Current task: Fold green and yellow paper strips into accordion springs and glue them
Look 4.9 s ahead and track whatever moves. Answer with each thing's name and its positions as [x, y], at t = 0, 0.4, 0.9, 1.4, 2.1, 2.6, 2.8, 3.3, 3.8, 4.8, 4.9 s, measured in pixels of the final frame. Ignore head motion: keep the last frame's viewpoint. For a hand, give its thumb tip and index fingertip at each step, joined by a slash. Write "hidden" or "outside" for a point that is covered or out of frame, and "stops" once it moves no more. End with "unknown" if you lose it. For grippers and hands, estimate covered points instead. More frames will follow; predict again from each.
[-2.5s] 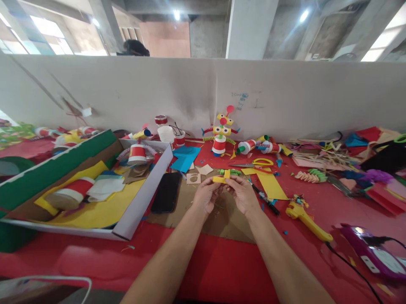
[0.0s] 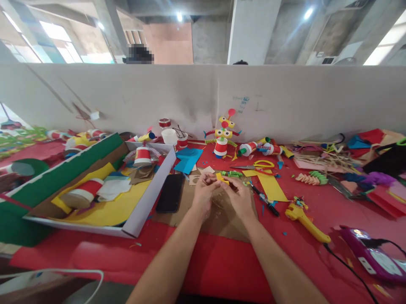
yellow folded paper strip: [221, 178] [222, 183] [220, 209] [223, 214] [218, 194] [215, 194] [216, 195] [214, 197] [216, 195] stops
left hand: [222, 182]/[214, 177] [226, 188]/[226, 182] [225, 214]/[226, 210] [225, 218]/[224, 214] [221, 200]/[219, 196] [218, 203]/[215, 198] [218, 202]/[215, 196] [218, 204]/[215, 199] [217, 202]/[216, 195] [213, 199]/[212, 196] [213, 199]/[212, 196]
right hand: [224, 183]/[222, 177] [226, 185]/[222, 182] [231, 216]/[228, 212] [234, 221]/[232, 219] [222, 195]/[221, 194] [220, 197]/[218, 198] [219, 199]/[218, 199] [218, 200]/[217, 202] [219, 199]/[218, 201] [217, 199]/[215, 196] [217, 198]/[215, 197]

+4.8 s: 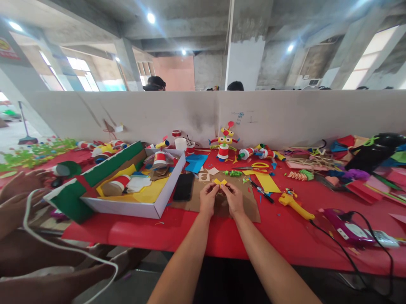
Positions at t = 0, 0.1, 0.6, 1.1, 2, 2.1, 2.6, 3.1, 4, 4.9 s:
left hand: [220, 185]/[218, 184] [220, 186]/[219, 184] [221, 186]/[219, 184] [221, 187]/[219, 185] [222, 188]/[222, 184] [222, 189]/[223, 184] [221, 193]/[225, 183] [220, 187]/[220, 182] [223, 188]/[221, 184] [220, 186]/[219, 184]

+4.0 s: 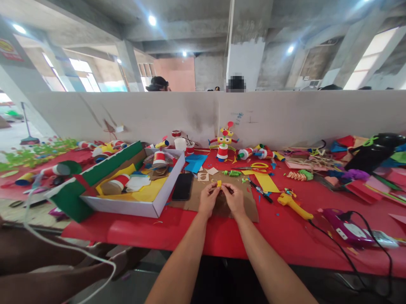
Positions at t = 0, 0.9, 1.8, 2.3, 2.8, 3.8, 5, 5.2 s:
yellow folded paper strip: [219, 184] [218, 183] [217, 183] [220, 185] [219, 185] [219, 183] [212, 173] [211, 173]
left hand: [222, 187]/[220, 183] [219, 185]/[218, 183] [220, 187]/[215, 186] [221, 187]/[218, 188] [221, 188]/[217, 185] [223, 187]/[221, 184] [213, 175]/[213, 172] [212, 175]/[212, 171]

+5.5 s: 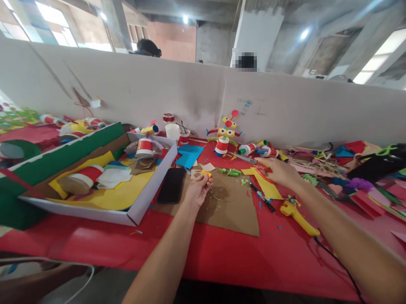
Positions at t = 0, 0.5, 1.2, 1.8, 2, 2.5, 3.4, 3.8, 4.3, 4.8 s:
yellow folded paper strip: [208, 177] [209, 174] [210, 174] [209, 175] [213, 176] [213, 177] [216, 178] stops
yellow and red handled scissors: [256, 163] [234, 198] [235, 199] [261, 176] [264, 173] [269, 177] stops
yellow hot glue gun: [294, 213] [294, 213] [294, 213] [294, 213] [294, 213] [294, 211] [291, 205] [256, 203] [245, 201] [238, 207]
left hand: [208, 176]/[208, 174] [212, 178]/[210, 176] [212, 178]/[211, 176] [213, 177]/[212, 174] [216, 178]/[215, 176] [216, 179]/[215, 176] [217, 182]/[218, 176] [219, 183]/[219, 175] stops
right hand: [264, 172]/[255, 159] [235, 210]/[236, 194] [236, 210]/[235, 194] [261, 178]/[259, 175] [267, 176]/[263, 171] [277, 189]/[274, 184] [284, 217]/[282, 220] [253, 216]/[246, 215] [242, 217]/[239, 211] [237, 223]/[235, 208]

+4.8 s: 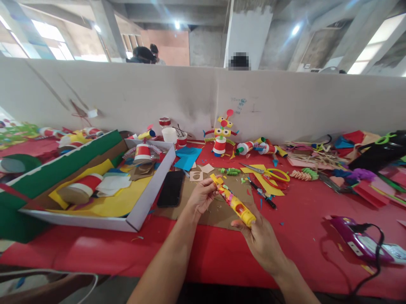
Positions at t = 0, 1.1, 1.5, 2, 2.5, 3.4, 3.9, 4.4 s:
yellow hot glue gun: [237, 205] [264, 202] [293, 209] [300, 212] stops
left hand: [219, 185]/[219, 176] [215, 181]/[216, 176] [216, 179]/[214, 177] [220, 182]/[219, 179] [224, 185]/[222, 183] [225, 187]/[226, 185] [221, 182]/[220, 180] [221, 182]/[222, 181]
right hand: [237, 221]/[234, 207] [262, 213]/[263, 204] [293, 209]/[293, 198] [224, 182]/[221, 178] [226, 184]/[225, 183] [225, 185]/[226, 186] [223, 184]/[222, 179] [225, 184]/[223, 180]

